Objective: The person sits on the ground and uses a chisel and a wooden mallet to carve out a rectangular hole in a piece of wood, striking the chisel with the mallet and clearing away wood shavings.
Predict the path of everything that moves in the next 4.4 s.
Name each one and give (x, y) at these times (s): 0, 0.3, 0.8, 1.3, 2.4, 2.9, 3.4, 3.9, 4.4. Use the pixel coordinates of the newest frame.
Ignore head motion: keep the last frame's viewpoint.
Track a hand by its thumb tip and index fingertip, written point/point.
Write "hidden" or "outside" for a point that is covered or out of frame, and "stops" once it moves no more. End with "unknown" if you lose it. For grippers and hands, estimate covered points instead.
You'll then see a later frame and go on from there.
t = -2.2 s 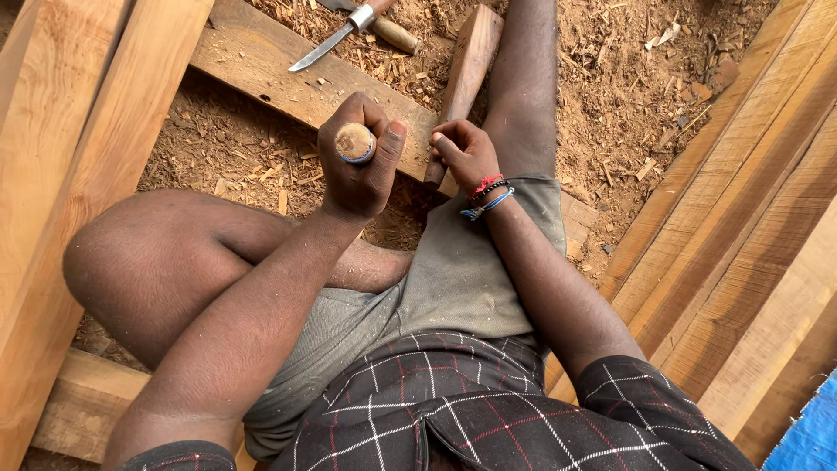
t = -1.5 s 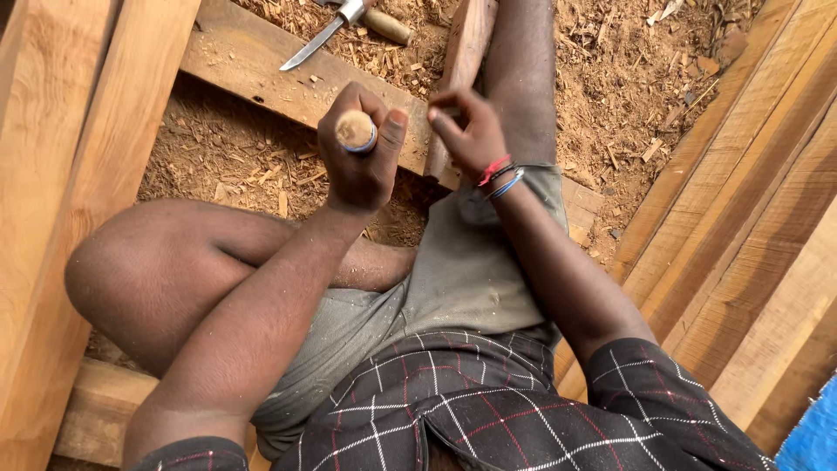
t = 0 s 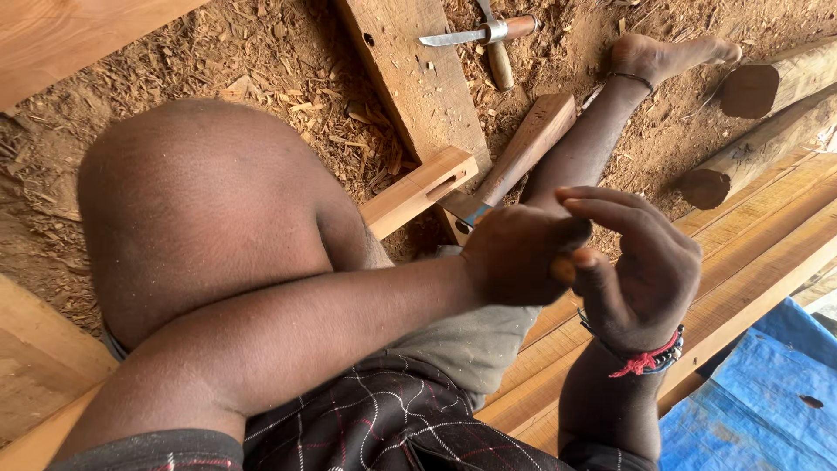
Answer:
wooden-handled chisel: (504, 232) (537, 200) (487, 213) (481, 206) (517, 239) (479, 212) (514, 238) (513, 219) (467, 203)
left hand: (594, 263)/(574, 239) (575, 201)/(544, 201) (531, 220)/(497, 217) (528, 214)/(490, 207) (583, 263)/(568, 247) (556, 234)/(546, 222) (584, 258)/(572, 237) (580, 237)/(569, 213) (558, 237)/(551, 216)
right hand: (587, 246)/(584, 208) (617, 231)/(603, 208) (532, 237)/(523, 226) (630, 291)/(630, 259) (686, 301)/(654, 229) (483, 193)/(482, 174) (627, 251)/(612, 198) (621, 253)/(631, 175) (508, 202)/(492, 184)

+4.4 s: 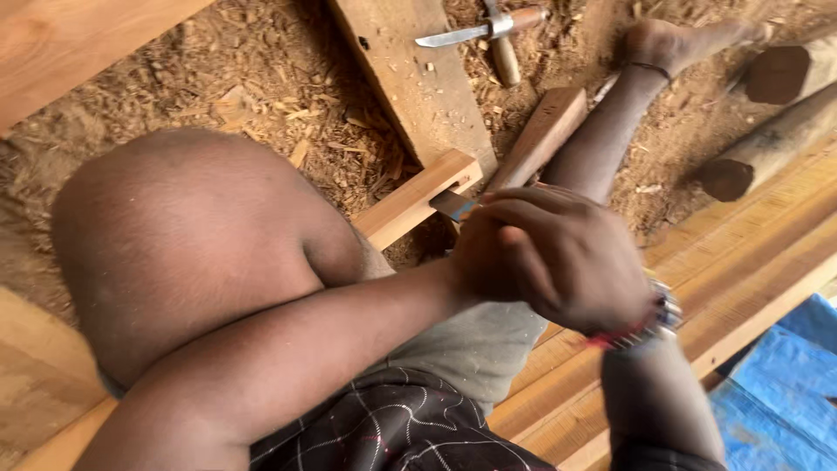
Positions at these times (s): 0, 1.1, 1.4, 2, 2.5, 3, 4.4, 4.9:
wooden-handled chisel: (473, 216) (511, 240) (520, 247) (480, 225) (464, 214) (511, 253) (459, 197) (593, 203)
left hand: (572, 253)/(564, 230) (558, 265)/(548, 244) (595, 273)/(584, 236) (554, 255)/(547, 240) (545, 248)/(538, 235) (583, 282)/(574, 270) (531, 232)/(544, 198) (585, 233)/(618, 208)
right hand: (515, 228)/(499, 203) (506, 215)/(488, 192) (609, 281)/(575, 248) (499, 228)/(485, 200) (487, 224)/(485, 208) (585, 262)/(566, 226) (505, 223)/(506, 208) (564, 217)/(566, 200)

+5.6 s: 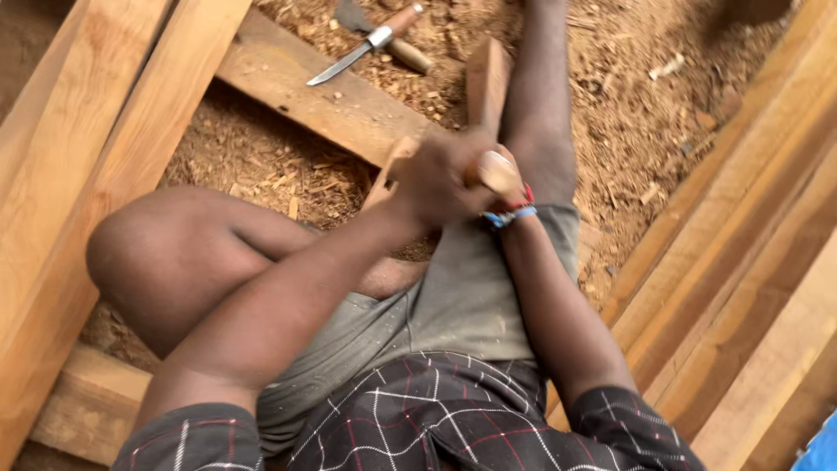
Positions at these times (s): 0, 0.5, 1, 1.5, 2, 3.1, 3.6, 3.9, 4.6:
wooden-handled chisel: (473, 167) (459, 183) (457, 183) (455, 185) (455, 178) (446, 162) (455, 164) (446, 157) (438, 148)
wooden mallet: (487, 102) (474, 100) (472, 99) (471, 100) (468, 99) (505, 140) (802, 233) (547, 154) (553, 161)
left hand: (500, 179)/(491, 161) (518, 194)/(507, 176) (517, 201)/(504, 179) (515, 207)/(504, 182) (514, 185)/(497, 170) (475, 159)/(470, 155) (479, 169)/(465, 168) (472, 157)/(464, 156) (477, 151)/(458, 151)
right hand: (465, 149)/(471, 146) (481, 174)/(487, 167) (478, 177)/(486, 166) (474, 175)/(483, 160) (466, 164)/(476, 145) (583, 188)/(615, 182) (716, 208)/(702, 199) (590, 215)/(616, 216) (637, 211)/(652, 209)

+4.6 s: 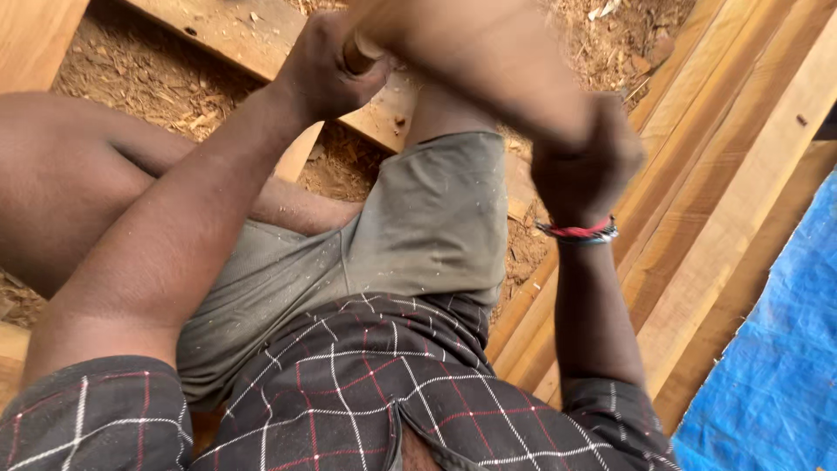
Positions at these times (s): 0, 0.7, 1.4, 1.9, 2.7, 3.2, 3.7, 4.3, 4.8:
wooden-handled chisel: (358, 56) (312, 7) (365, 4) (379, 24) (365, 49) (357, 61) (345, 42) (278, 17) (288, 55)
wooden mallet: (481, 68) outside (735, 100) (691, 82) (414, 70) (462, 3) outside (473, 54) (447, 42)
left hand: (402, 60)/(381, 58) outside/(345, 9) (396, 11)/(385, 7) (405, 30)/(398, 29) (377, 84)/(372, 71) (382, 66)/(375, 56) (375, 57)/(366, 44) outside/(298, 1) (337, 50)/(307, 59)
right hand: (564, 113)/(579, 109) (572, 78)/(604, 65) (734, 44)/(737, 43) (593, 84)/(606, 83) (491, 121)/(511, 128) (496, 80)/(520, 76) (536, 61)/(552, 60) (460, 161)/(478, 139) (445, 146)/(458, 137)

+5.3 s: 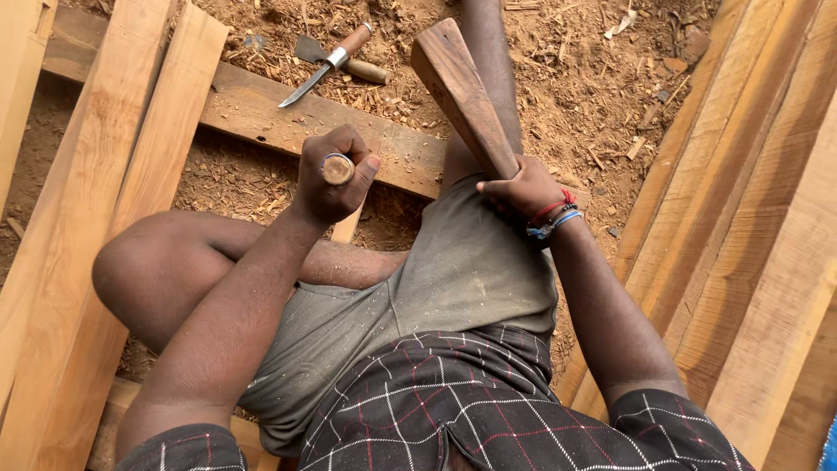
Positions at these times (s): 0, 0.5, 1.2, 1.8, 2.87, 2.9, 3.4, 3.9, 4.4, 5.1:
wooden-handled chisel: (337, 170) (352, 173) (341, 158) (362, 150) (370, 149) (374, 139) (384, 135) (395, 132) (395, 130) (369, 124)
wooden mallet: (466, 101) (523, 113) (545, 121) (655, 142) (434, 115) (446, 107) (414, 122) (707, 22) (683, 20) (400, 121)
left hand: (374, 157)/(353, 168) (385, 162)/(369, 169) (373, 150)/(356, 157) (391, 136)/(380, 147) (392, 138)/(397, 135) (393, 130)/(393, 130) (404, 135)/(401, 141) (405, 128)/(395, 132) (402, 119)/(397, 126) (402, 130)/(397, 135)
right hand: (481, 189)/(494, 177) (496, 190)/(517, 174) (512, 192)/(541, 178) (537, 182)/(554, 181) (515, 153)/(539, 147) (518, 150)/(545, 146) (519, 133)/(532, 129) (554, 110)/(578, 85) (531, 120)/(554, 112) (514, 141)/(524, 128)

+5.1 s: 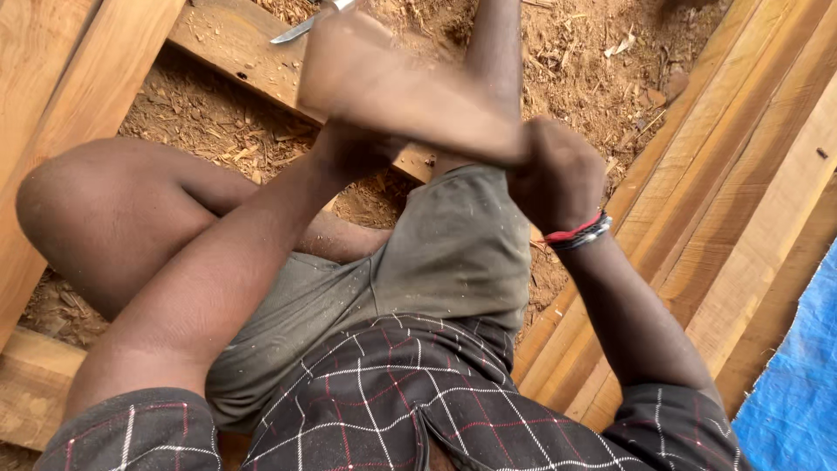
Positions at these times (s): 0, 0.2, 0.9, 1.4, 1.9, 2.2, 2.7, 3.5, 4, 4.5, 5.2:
wooden-handled chisel: (375, 94) (368, 90) (364, 85) (366, 82) (368, 79) (369, 77) (371, 73) (363, 61) (358, 71) (384, 91) hidden
wooden mallet: (412, 99) (434, 78) (689, 116) (407, 105) (486, 79) (407, 107) (443, 83) (415, 82) (419, 91) (427, 70) (427, 70)
left hand: (407, 108)/(401, 112) (401, 84)/(390, 86) (412, 82)/(386, 93) (403, 120)/(399, 120) (401, 83)/(392, 77) (410, 105)/(409, 99) (402, 75)/(392, 71) (411, 69)/(380, 69) (399, 78)/(370, 87) (408, 99)/(391, 113) (420, 107)/(423, 87)
right hand: (518, 145)/(531, 134) (509, 160)/(530, 144) (562, 153)/(588, 148) (504, 171)/(523, 162) (504, 163)/(531, 148) (514, 154)/(523, 145) (473, 169)/(489, 159) (402, 155)/(424, 111) (415, 147)/(438, 101) (440, 80)/(426, 46) (324, 71)/(345, 73)

